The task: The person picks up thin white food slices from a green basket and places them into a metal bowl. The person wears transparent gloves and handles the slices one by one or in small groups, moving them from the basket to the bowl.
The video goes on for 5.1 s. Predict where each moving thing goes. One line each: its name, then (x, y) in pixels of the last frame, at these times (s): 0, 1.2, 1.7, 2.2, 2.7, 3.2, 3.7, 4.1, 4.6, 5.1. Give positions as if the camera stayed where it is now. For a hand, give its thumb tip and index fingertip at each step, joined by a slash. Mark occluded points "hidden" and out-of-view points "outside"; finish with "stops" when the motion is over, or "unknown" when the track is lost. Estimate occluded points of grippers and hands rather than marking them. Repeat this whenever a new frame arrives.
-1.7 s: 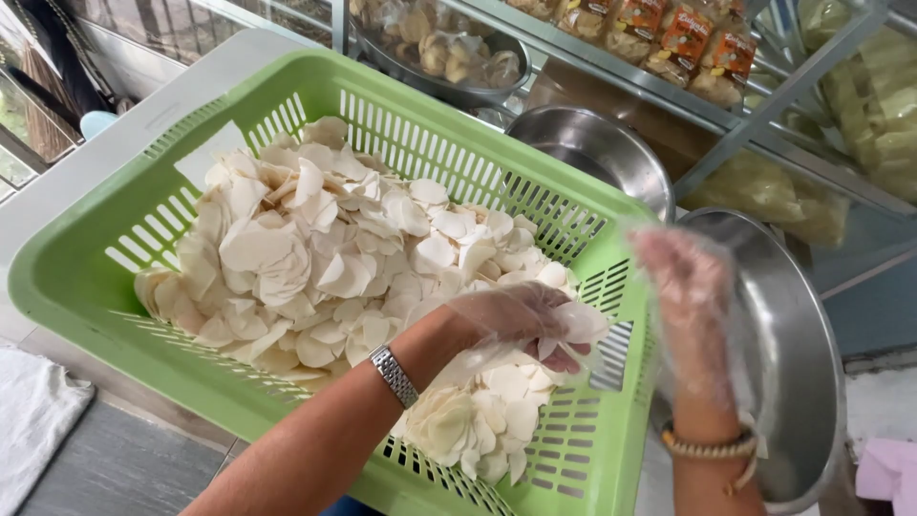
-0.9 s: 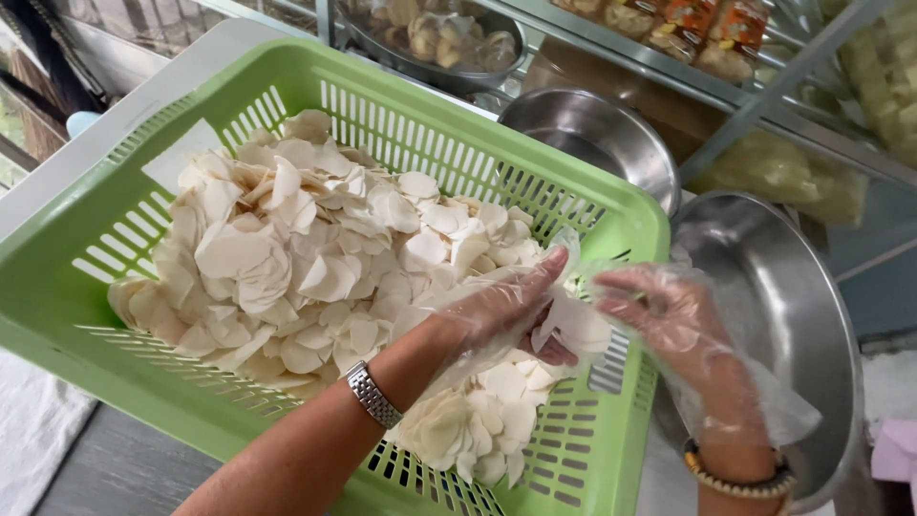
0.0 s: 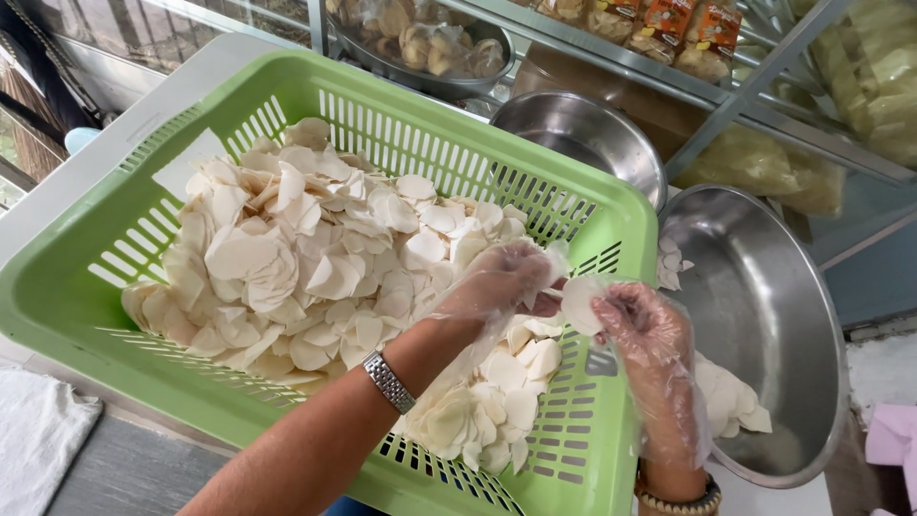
small handful of white slices: (552, 290) (579, 304) (561, 283) (568, 290) (564, 268) (533, 253) (553, 283) hidden hidden hidden
round white slice: hidden (585, 314) (673, 334) hidden hidden hidden hidden hidden hidden hidden
left hand: (547, 269)/(547, 262) (573, 298)/(579, 299) (560, 254)/(576, 274) (532, 222)/(592, 284) (529, 218)/(578, 263) (501, 212)/(549, 255) (533, 214)/(564, 280) (545, 242)/(549, 263) (481, 217)/(486, 252) (480, 206)/(487, 195)
right hand: (596, 305)/(605, 300) (671, 339)/(668, 326) (686, 341)/(694, 318) (681, 353)/(695, 337) (584, 294)/(582, 277) (622, 151)/(626, 146) (564, 253)/(559, 252) (700, 217)/(700, 220) (667, 186)/(668, 182) (526, 309)/(537, 310)

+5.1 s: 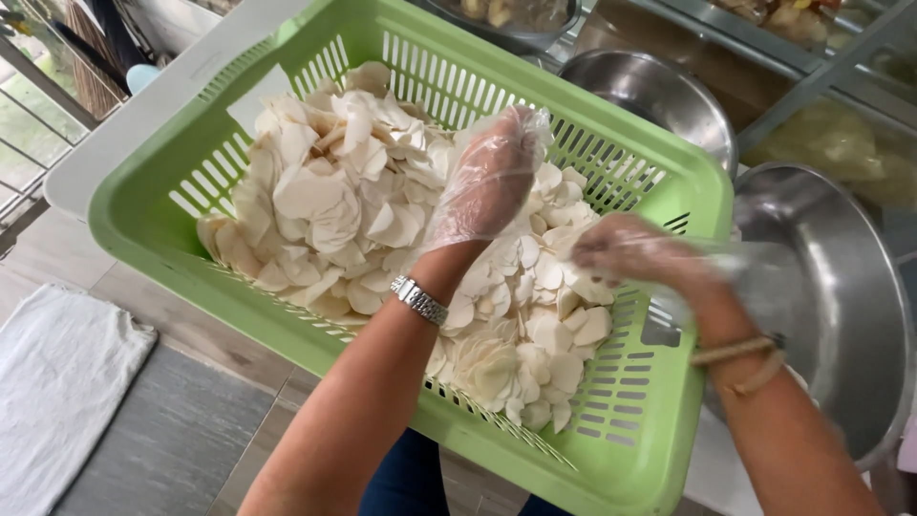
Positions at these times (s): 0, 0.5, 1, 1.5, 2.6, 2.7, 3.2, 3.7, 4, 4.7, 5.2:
large handful of white slices: hidden hidden (567, 243) (607, 190) (610, 266) (611, 262) (631, 262) (624, 259) (621, 258) (621, 250) (626, 255)
small stack of white slices: hidden hidden hidden hidden hidden hidden (800, 306) (756, 356) (743, 364) stops
left hand: (536, 139)/(542, 131) (536, 144)/(538, 132) (537, 144)/(538, 132) (527, 114)/(563, 157) (588, 188)/(648, 253) (590, 182)/(647, 253) (610, 201)/(658, 239) (604, 199)/(641, 239) (603, 199)/(640, 231) (602, 190)/(644, 231) (602, 188)/(652, 235)
right hand: (568, 254)/(577, 258) (508, 309)/(527, 273) (521, 286)/(539, 257) (594, 213)/(608, 159) (606, 260)/(623, 240) (620, 258)/(638, 253) (806, 315)/(810, 301) (761, 366)/(769, 353) (756, 367)/(760, 369) (776, 359)/(780, 369) (804, 349)/(816, 354)

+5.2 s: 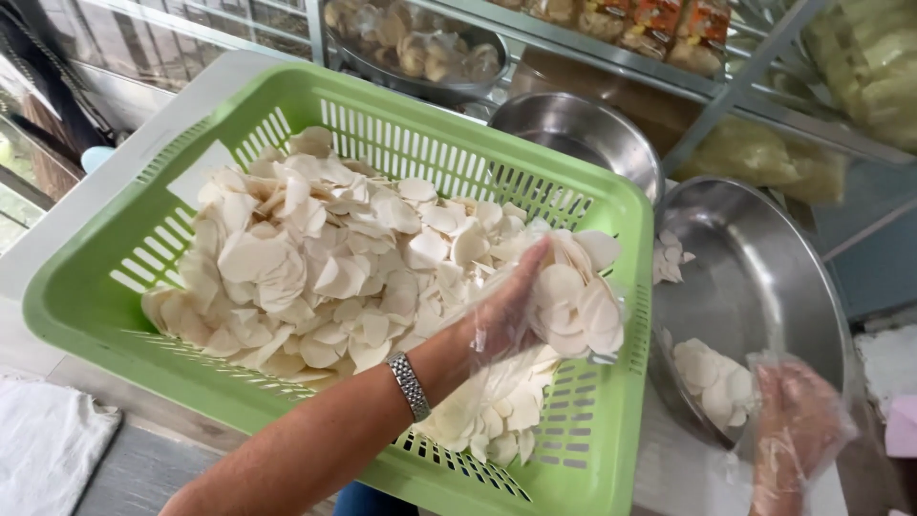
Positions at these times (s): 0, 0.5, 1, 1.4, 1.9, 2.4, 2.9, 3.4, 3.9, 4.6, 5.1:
large handful of white slices: (576, 294) (572, 290) (573, 291) (566, 289) (559, 281) (550, 269) (551, 263) (536, 269) (526, 270) (557, 288) (568, 294)
white slice fragment: hidden hidden (613, 281) (725, 235) hidden hidden hidden hidden hidden hidden hidden
thin white slice: hidden hidden hidden hidden hidden hidden hidden hidden hidden (583, 311) (763, 343)
left hand: (543, 236)/(598, 271) (545, 236)/(588, 273) (568, 260)/(567, 278) (556, 253)/(564, 270) (515, 232)/(572, 263) (520, 229)/(574, 264) (516, 239)/(534, 253) (488, 228)/(546, 247) (481, 227)/(525, 234) (575, 292)/(576, 299) (573, 289)/(576, 297)
right hand: (762, 359)/(775, 362) (605, 331)/(609, 289) (613, 315)/(618, 296) (734, 240)/(733, 239) (610, 292)/(609, 265) (558, 305)/(557, 290) (545, 322)/(551, 294) (703, 137)/(716, 130) (660, 150)/(649, 159) (593, 329)/(601, 301) (775, 359)/(784, 341)

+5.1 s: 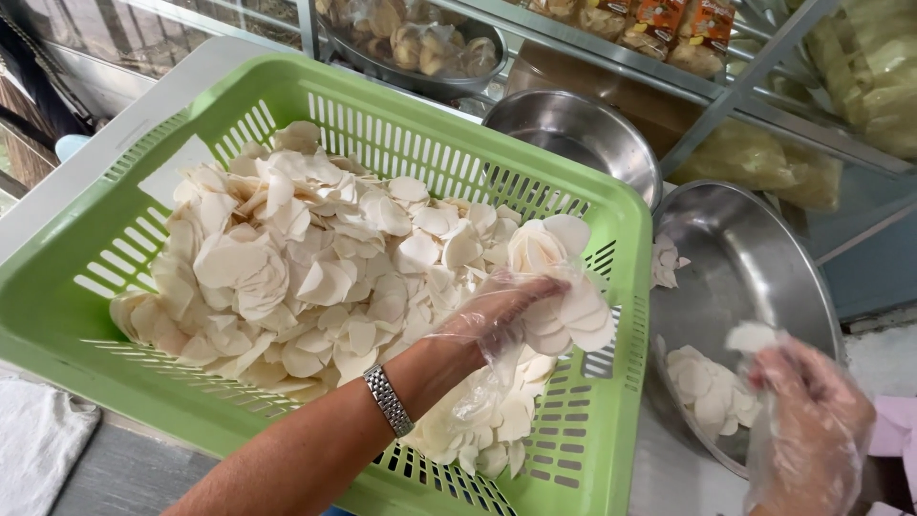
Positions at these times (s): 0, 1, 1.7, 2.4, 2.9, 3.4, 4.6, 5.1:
large handful of white slices: (560, 287) (549, 305) (546, 311) (547, 301) (553, 297) (553, 298) (524, 266) (549, 286)
oval white slice: hidden hidden (562, 334) (564, 321) (677, 296) hidden hidden hidden
round white slice: hidden hidden hidden hidden hidden hidden (525, 290) (637, 298)
left hand: (565, 282)/(568, 290) (557, 285)/(559, 299) (547, 287)/(542, 297) (539, 276)/(547, 288) (544, 266)/(546, 281) (552, 288)/(553, 296) (501, 238)/(559, 256) (521, 244)/(570, 269)
right hand: (763, 354)/(771, 337) (575, 342)/(577, 305) (626, 306)/(630, 301) (634, 356)/(620, 293) (692, 304)/(699, 284) (671, 378)/(684, 336) (673, 366)/(680, 355) (646, 294)/(655, 297)

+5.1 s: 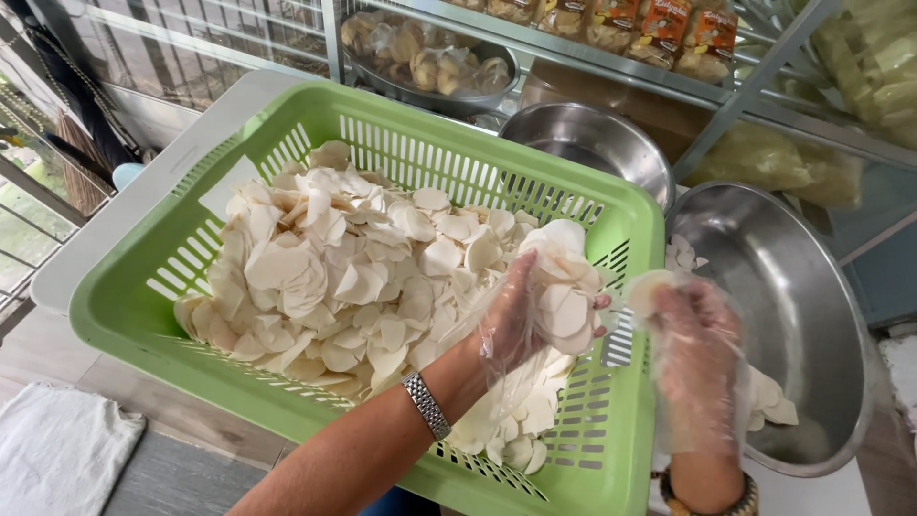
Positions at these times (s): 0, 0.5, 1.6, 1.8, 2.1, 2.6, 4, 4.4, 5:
large handful of white slices: (563, 287) (580, 304) (554, 302) (549, 298) (542, 295) (546, 291) (568, 311) (563, 317) (551, 296)
round white slice: (649, 294) (731, 381) hidden hidden hidden hidden hidden hidden hidden
white slice fragment: hidden hidden (599, 281) (629, 243) (642, 129) hidden hidden hidden hidden
left hand: (534, 247)/(583, 270) (547, 259)/(607, 280) (525, 259)/(586, 286) (516, 259)/(569, 280) (504, 254)/(562, 270) (516, 250)/(564, 265) (554, 274)/(582, 296) (550, 276)/(591, 304) (519, 257)/(580, 272)
right hand: (658, 289)/(667, 293) (768, 343)/(771, 375) (615, 270)/(612, 278) (646, 228)/(645, 235) (655, 121)/(656, 128) (606, 279)/(601, 268) (590, 357)/(589, 321) (613, 331)/(620, 317) (675, 273)/(677, 265)

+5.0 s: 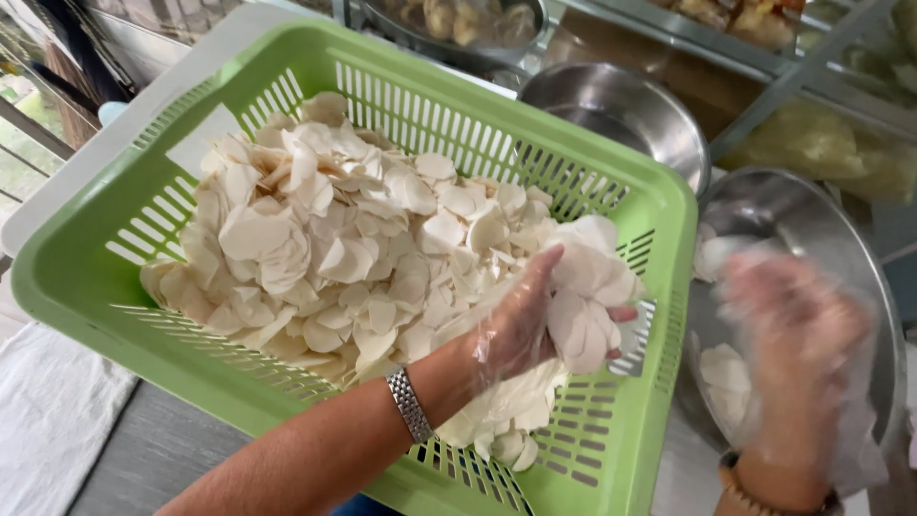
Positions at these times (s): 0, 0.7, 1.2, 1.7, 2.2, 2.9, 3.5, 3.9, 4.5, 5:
large handful of white slices: (586, 292) (586, 297) (569, 291) (526, 303) (530, 295) (548, 298) (556, 308) (569, 324) (577, 327) (577, 325)
small white slice: hidden (610, 306) (811, 281) (706, 265) (710, 263) (710, 275) (748, 249) (739, 270) (630, 331) (626, 332)
left hand: (556, 247)/(620, 266) (565, 254)/(622, 279) (554, 250)/(592, 267) (504, 258)/(539, 283) (511, 252)/(537, 277) (526, 257)/(573, 276) (539, 271)/(578, 289) (574, 294)/(588, 304) (618, 337)/(590, 309) (606, 327)/(598, 323)
right hand: (728, 275)/(731, 266) (612, 343)/(620, 320) (817, 284)/(817, 274) (706, 265)/(712, 247) (715, 274)/(716, 252) (715, 282)/(714, 277) (753, 261)/(757, 251) (758, 278)/(753, 267) (641, 336)/(631, 324) (641, 342)/(629, 325)

